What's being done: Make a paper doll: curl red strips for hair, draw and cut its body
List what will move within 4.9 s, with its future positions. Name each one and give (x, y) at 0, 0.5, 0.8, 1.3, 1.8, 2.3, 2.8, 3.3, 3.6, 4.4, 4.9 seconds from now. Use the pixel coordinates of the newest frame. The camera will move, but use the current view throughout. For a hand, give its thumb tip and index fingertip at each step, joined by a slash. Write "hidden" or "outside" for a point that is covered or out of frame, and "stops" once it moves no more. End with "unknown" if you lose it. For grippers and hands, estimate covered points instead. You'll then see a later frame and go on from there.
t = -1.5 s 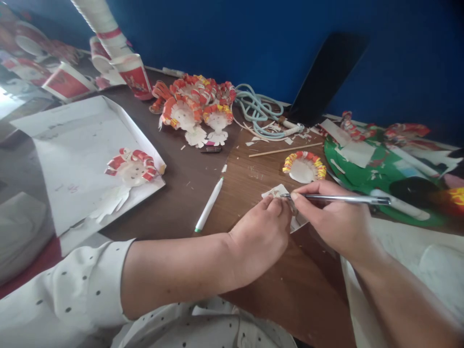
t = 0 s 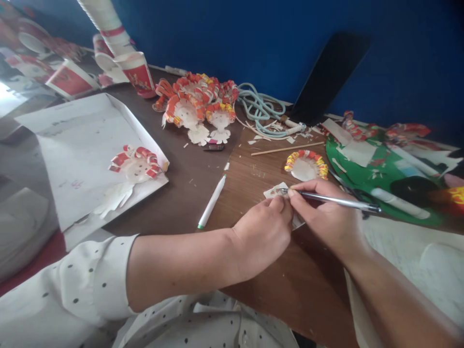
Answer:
clear ballpoint pen with black grip: (330, 200) (327, 199) (328, 201) (329, 202) (342, 204) (333, 203) (336, 202) (336, 200) (336, 201) (348, 206) (346, 207)
right hand: (292, 191)/(292, 190) (289, 191)/(290, 191) (289, 192)/(290, 190) (293, 191)/(293, 191) (301, 193)/(301, 192) (296, 194)/(295, 192) (296, 195)/(296, 195) (297, 195)/(298, 194) (299, 193)/(300, 192) (308, 196)/(307, 195) (305, 196)/(304, 197)

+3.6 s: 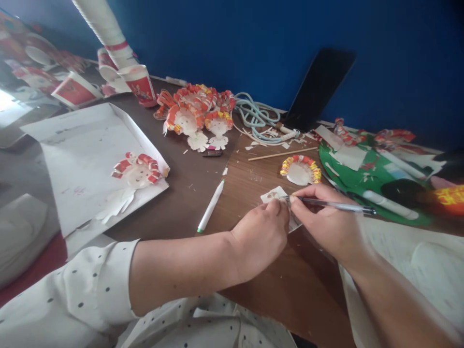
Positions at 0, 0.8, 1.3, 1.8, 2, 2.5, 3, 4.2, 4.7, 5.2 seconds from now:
clear ballpoint pen with black grip: (329, 204) (340, 208) (339, 209) (342, 211) (343, 210) (349, 211) (357, 221) (352, 218) (357, 226) (329, 231)
left hand: (276, 229)/(279, 218) (275, 226)/(281, 214) (274, 225)/(280, 215) (274, 225)/(281, 215) (274, 225)/(281, 215) (273, 226)/(281, 215) (276, 228)/(281, 216) (276, 228)/(281, 216) (277, 228)/(281, 216) (282, 229)/(288, 211)
right hand: (294, 197)/(296, 195) (303, 199)/(302, 198) (300, 200)/(300, 200) (302, 201)/(303, 202) (303, 201)/(303, 201) (310, 198)/(310, 195) (314, 208)/(312, 199) (310, 208)/(309, 211) (313, 211)/(311, 210) (301, 218)/(299, 200)

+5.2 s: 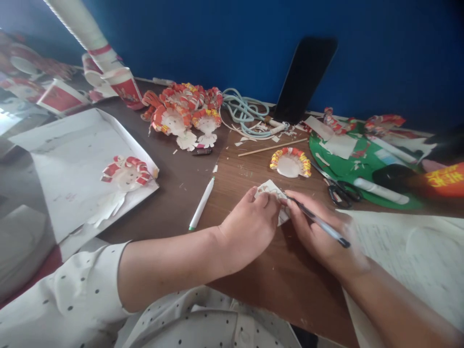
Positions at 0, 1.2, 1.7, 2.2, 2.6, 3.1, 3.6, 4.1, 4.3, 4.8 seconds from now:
clear ballpoint pen with black grip: (318, 220) hidden (314, 221) (323, 219) (331, 218) (306, 208) (301, 205) (302, 206) (303, 207) (307, 205)
small white paper card: (275, 197) (270, 197) (270, 197) (270, 197) (274, 200) (267, 195) stops
left hand: (272, 222)/(279, 204) (278, 240)/(280, 216) (279, 238)/(278, 218) (276, 238)/(279, 214) stops

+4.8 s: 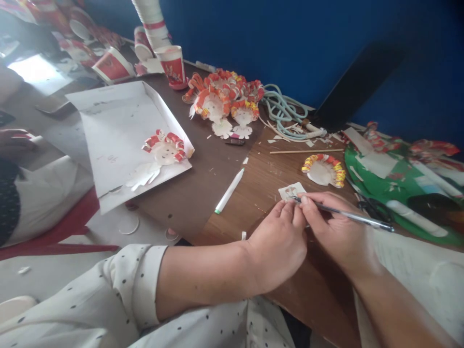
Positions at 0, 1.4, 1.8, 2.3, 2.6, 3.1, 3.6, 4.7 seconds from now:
clear ballpoint pen with black grip: (342, 213) (333, 209) (331, 210) (333, 211) (334, 211) (337, 211) (340, 213) (366, 220)
small white paper card: (294, 195) (293, 196) (293, 196) (293, 195) (293, 195) (293, 195) (294, 196) (301, 202)
right hand: (305, 200)/(300, 197) (302, 196)/(297, 190) (301, 197)/(296, 191) (301, 198)/(294, 192) (301, 198)/(294, 193) (301, 199)/(296, 196) (302, 200)/(299, 200) (327, 199)/(321, 186)

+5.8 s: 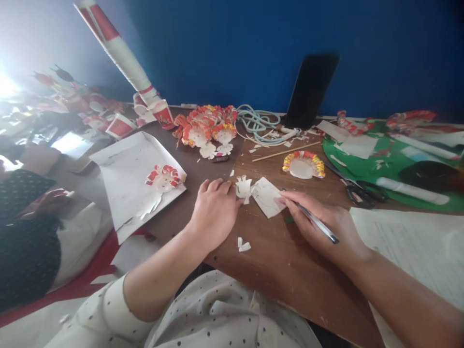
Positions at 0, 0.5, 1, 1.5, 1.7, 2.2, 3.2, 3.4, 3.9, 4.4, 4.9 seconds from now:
clear ballpoint pen with black grip: (314, 219) (314, 219) (316, 226) (315, 212) (270, 195) stops
small white paper card: (268, 197) (268, 197) (272, 201) (290, 157) (297, 152) (279, 159) (258, 151) (259, 153) (262, 151) (262, 148) (252, 166)
black-handled scissors: (355, 188) (355, 188) (355, 188) (355, 188) (355, 188) (351, 187) (343, 167) (353, 172) (343, 172) (411, 146) (294, 198)
left hand: (240, 198)/(236, 194) (241, 191)/(249, 189) (265, 197)/(277, 183) (286, 159)/(276, 162) (294, 154)/(279, 158) (279, 165)/(274, 165) (260, 161)/(258, 162) (262, 160)/(259, 163) (265, 160)/(263, 162) (262, 165)/(261, 157) (253, 169)/(254, 172)
right hand: (289, 210)/(283, 193) (292, 209)/(285, 193) (297, 204)/(286, 193) (313, 197)/(302, 180) (317, 193)/(309, 171) (362, 193)/(356, 190) (352, 180)/(342, 168) (343, 188)/(342, 171) (335, 182)/(339, 166) (371, 155)/(368, 146) (286, 192)/(286, 185)

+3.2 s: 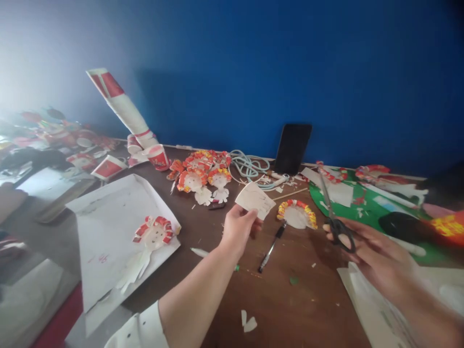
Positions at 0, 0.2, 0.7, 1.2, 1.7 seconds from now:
small white paper card: (255, 201) (257, 204) (260, 204) (262, 208) (254, 226)
black-handled scissors: (334, 220) (344, 225) (334, 223) (390, 221) (296, 257)
left hand: (257, 210)/(255, 211) (260, 210)/(257, 213) (262, 211)/(261, 212) (262, 221)/(260, 210) (254, 226)/(255, 226)
right hand: (345, 236)/(333, 219) (338, 242)/(333, 221) (329, 233)/(329, 215) (363, 229)/(355, 212) (290, 256)/(286, 241)

